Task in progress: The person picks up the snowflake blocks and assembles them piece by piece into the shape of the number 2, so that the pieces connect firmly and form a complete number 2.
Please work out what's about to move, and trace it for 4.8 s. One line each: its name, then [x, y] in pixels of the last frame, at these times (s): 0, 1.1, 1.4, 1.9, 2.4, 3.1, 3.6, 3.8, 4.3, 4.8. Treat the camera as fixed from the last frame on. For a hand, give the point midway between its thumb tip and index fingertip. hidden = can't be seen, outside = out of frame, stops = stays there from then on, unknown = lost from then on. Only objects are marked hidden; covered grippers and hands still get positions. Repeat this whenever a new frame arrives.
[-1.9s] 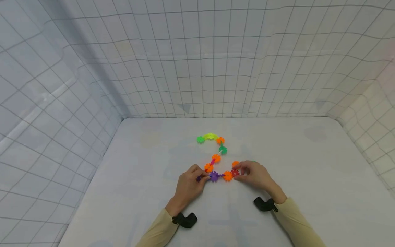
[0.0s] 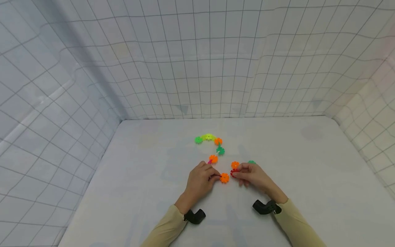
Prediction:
orange snowflake block: [235, 165] [235, 165] [235, 165] [235, 165] [235, 165] [235, 165] [239, 167] [240, 171] [238, 178] [236, 178]
right hand: [228, 175] [225, 180] [225, 180] [223, 180] [223, 179] [232, 165] [231, 168] [233, 170] [232, 176] [230, 177]

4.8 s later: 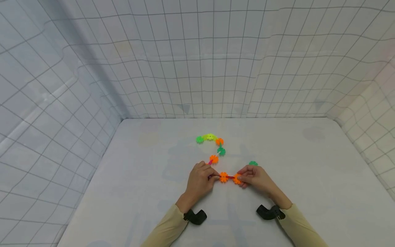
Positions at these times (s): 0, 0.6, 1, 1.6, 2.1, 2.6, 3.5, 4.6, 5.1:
green snowflake block: [253, 164] [253, 164] [253, 164] [253, 165] [254, 166] [246, 173] [244, 178] stops
right hand: [231, 177] [230, 175] [229, 175] [249, 164] [249, 167] [242, 173] [240, 178] stops

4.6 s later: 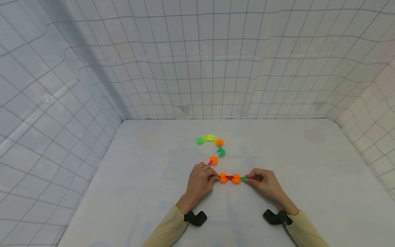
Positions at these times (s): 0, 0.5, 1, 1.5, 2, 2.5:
left hand: [212, 177] [212, 176] [212, 176] [216, 175] [226, 176] [225, 175]

